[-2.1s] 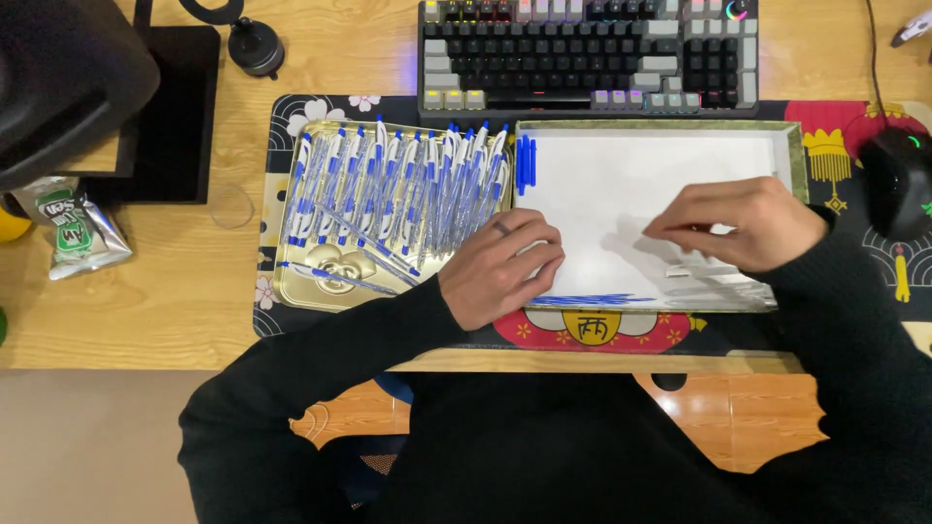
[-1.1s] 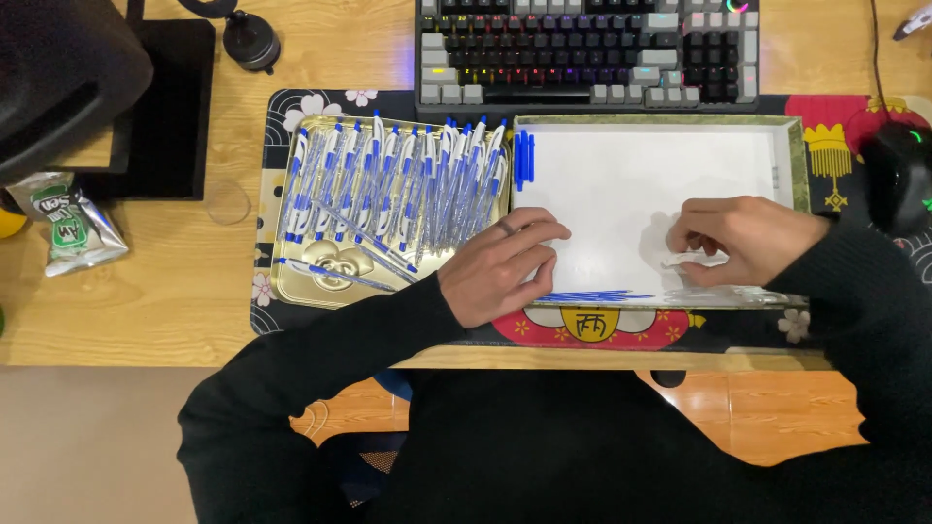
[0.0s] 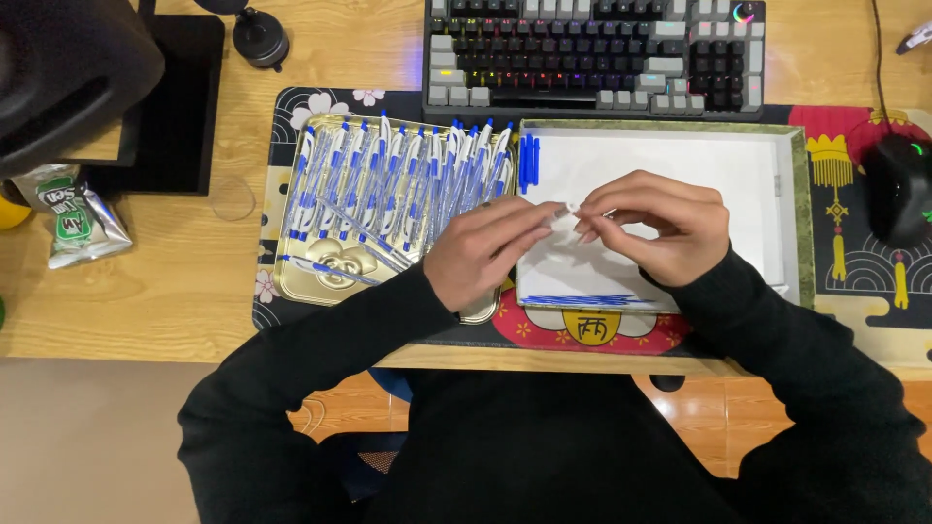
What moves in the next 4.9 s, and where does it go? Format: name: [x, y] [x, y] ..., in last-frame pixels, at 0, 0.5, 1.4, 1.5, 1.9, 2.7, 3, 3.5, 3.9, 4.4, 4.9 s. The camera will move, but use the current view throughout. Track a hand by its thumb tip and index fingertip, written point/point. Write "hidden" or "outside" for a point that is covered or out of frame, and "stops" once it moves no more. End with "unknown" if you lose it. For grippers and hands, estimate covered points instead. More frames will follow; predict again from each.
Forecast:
clear pen barrel with white clip: [564, 214] [560, 211] [557, 213] [554, 211] [554, 211] [549, 204] [547, 199] [552, 208] stops
thin blue ink refill: hidden hidden hidden hidden [568, 297] [672, 185] [675, 178] [600, 209] hidden hidden hidden
blue pen plunger: hidden hidden hidden hidden hidden hidden hidden hidden [534, 161] [567, 170] hidden
left hand: [541, 235]/[562, 206] [526, 214]/[555, 193] [526, 221]/[550, 200] [525, 222]/[549, 199] [526, 220]/[548, 201] [526, 211]/[539, 190] [523, 207]/[536, 186] [522, 216]/[545, 195] stops
right hand: [586, 219]/[585, 212] [618, 200]/[606, 192] [560, 276]/[562, 259] [555, 298]/[552, 279] [561, 301]/[569, 295] [688, 175]/[685, 175] [696, 166]/[691, 170] [611, 211]/[602, 202] [546, 230]/[529, 177] [568, 216]/[552, 193] [582, 205]/[582, 201]

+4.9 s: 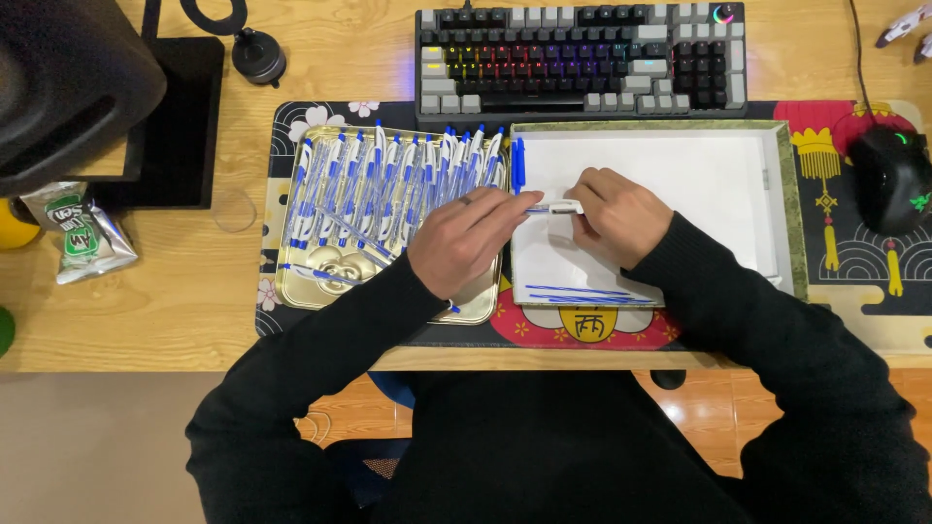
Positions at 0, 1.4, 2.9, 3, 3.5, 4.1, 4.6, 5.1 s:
blue pen plunger: hidden [608, 191] [596, 214] [596, 216] [592, 219] [582, 243] [568, 237] hidden
left hand: [518, 219]/[539, 196] [502, 203]/[529, 180] [503, 211]/[535, 194] [505, 214]/[536, 198] [511, 215]/[540, 199] [507, 212]/[529, 199] [504, 215]/[528, 202] [514, 217]/[534, 198]
right hand: [576, 207]/[576, 203] [594, 195]/[579, 182] [573, 219]/[557, 184] [574, 222]/[555, 193] [567, 223]/[549, 189] [597, 250]/[561, 220] [580, 239]/[558, 229] [566, 246]/[544, 208]

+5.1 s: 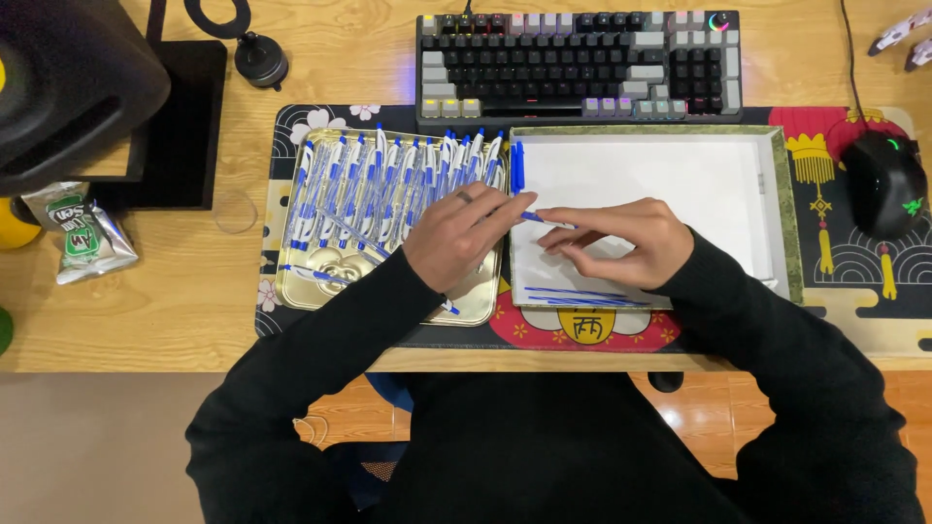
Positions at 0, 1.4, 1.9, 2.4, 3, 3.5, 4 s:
clear pen barrel with white clip: [536, 218] [552, 239] [554, 239] [559, 237] [483, 180] hidden hidden
left hand: [513, 221]/[532, 203] [526, 234]/[545, 217] [526, 236]/[544, 219] [529, 238]/[547, 215] [470, 182]/[453, 124] [474, 181]/[445, 123] [482, 183]/[445, 120]
right hand: [564, 250]/[543, 212] [592, 246]/[544, 230] [565, 255]/[539, 228] [568, 250]/[547, 231] [652, 261]/[637, 234] [683, 293]/[670, 282] [689, 318]/[670, 301]

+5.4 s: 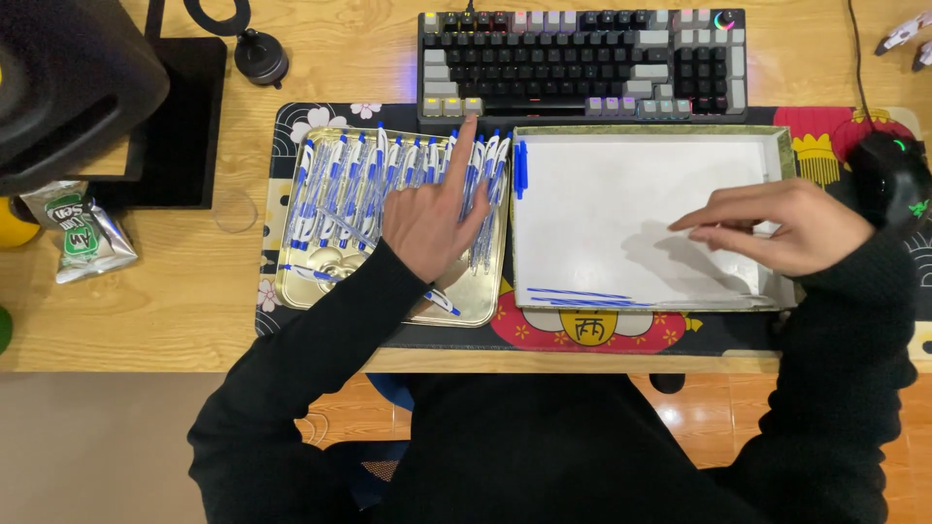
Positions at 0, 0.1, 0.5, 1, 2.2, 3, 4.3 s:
clear pen barrel with white clip: hidden hidden hidden [891, 240] hidden [592, 280] [505, 234]
small metal spring: hidden hidden hidden hidden [634, 228] [531, 301] [536, 212]
left hand: [482, 182]/[468, 119] [483, 182]/[469, 121] [481, 184]/[468, 122] [483, 184]/[471, 121] [486, 190]/[475, 130] [536, 253]/[561, 219] [523, 232]/[539, 224]
right hand: [702, 246]/[674, 229] [724, 211]/[714, 197] [762, 207]/[783, 176] [774, 178]/[792, 183] [638, 232]/[647, 217] [533, 308]/[537, 304] [538, 241]/[542, 224]

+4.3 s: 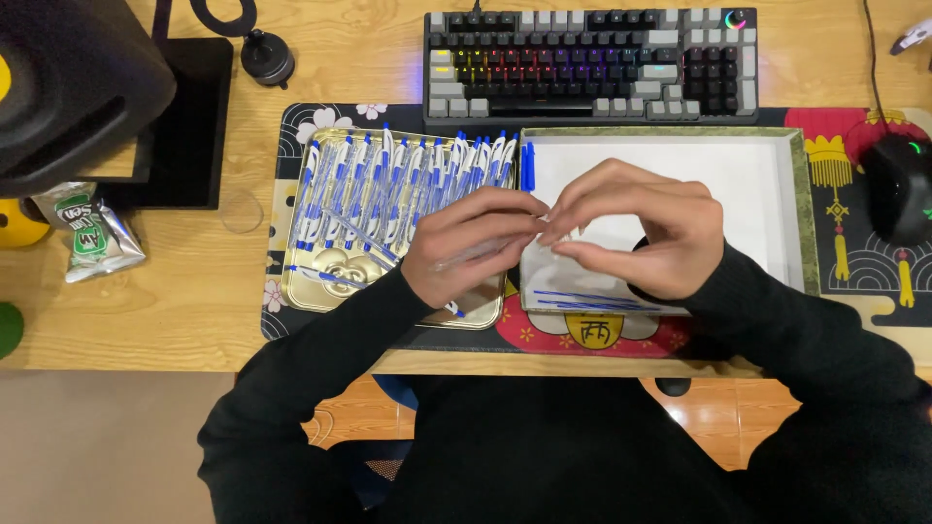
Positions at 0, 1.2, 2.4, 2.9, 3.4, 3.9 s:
clear pen barrel with white clip: [513, 240] [513, 216] [543, 190] [545, 214] [554, 203] [552, 207]
left hand: [530, 237]/[547, 230] [523, 226]/[539, 208] [488, 194]/[518, 178] [490, 205]/[523, 196] [490, 203]/[522, 188] [490, 201]/[522, 189]
right hand: [546, 247]/[551, 231] [579, 199]/[573, 199] [606, 194]/[598, 182] [613, 242]/[592, 227] [619, 214]/[601, 199] [618, 211]/[599, 204]

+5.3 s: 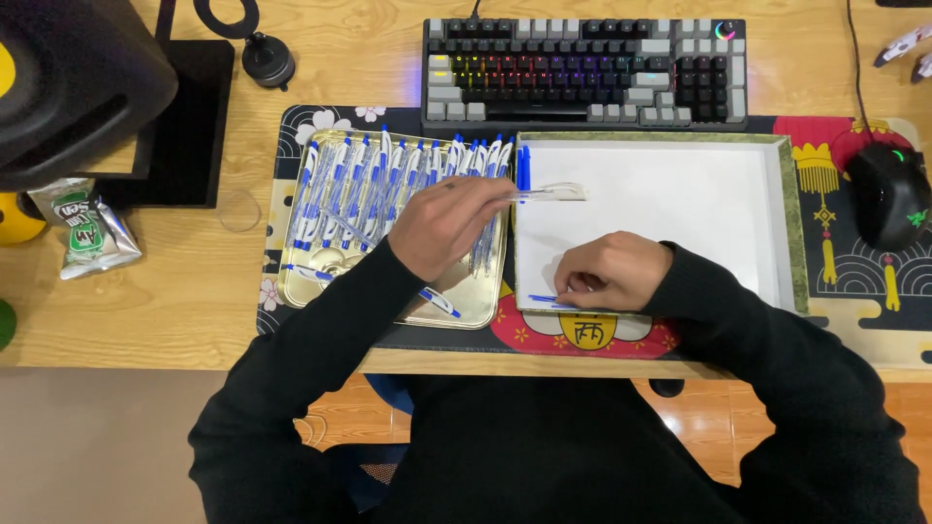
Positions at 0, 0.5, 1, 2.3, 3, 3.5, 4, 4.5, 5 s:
clear pen barrel with white clip: [536, 194] [539, 195] [538, 193] [539, 185] [546, 192] [556, 217] stops
thin blue ink refill: [568, 298] [569, 289] [582, 251] [675, 172] [635, 187] [544, 215] stops
blue pen plunger: hidden hidden hidden hidden [527, 169] [527, 169] [538, 168] [548, 177] hidden
left hand: [505, 203]/[522, 187] [505, 201]/[521, 187] [502, 203]/[521, 186] [504, 197]/[508, 185] [508, 203]/[515, 185] [510, 219]/[533, 200] stops
right hand: [563, 303]/[563, 293] [569, 294]/[572, 286] [586, 263]/[582, 256] [701, 174]/[703, 182] [653, 183]/[636, 185] [566, 231]/[542, 186] [552, 252]/[522, 209] [561, 234]/[543, 184] [581, 222]/[579, 214]

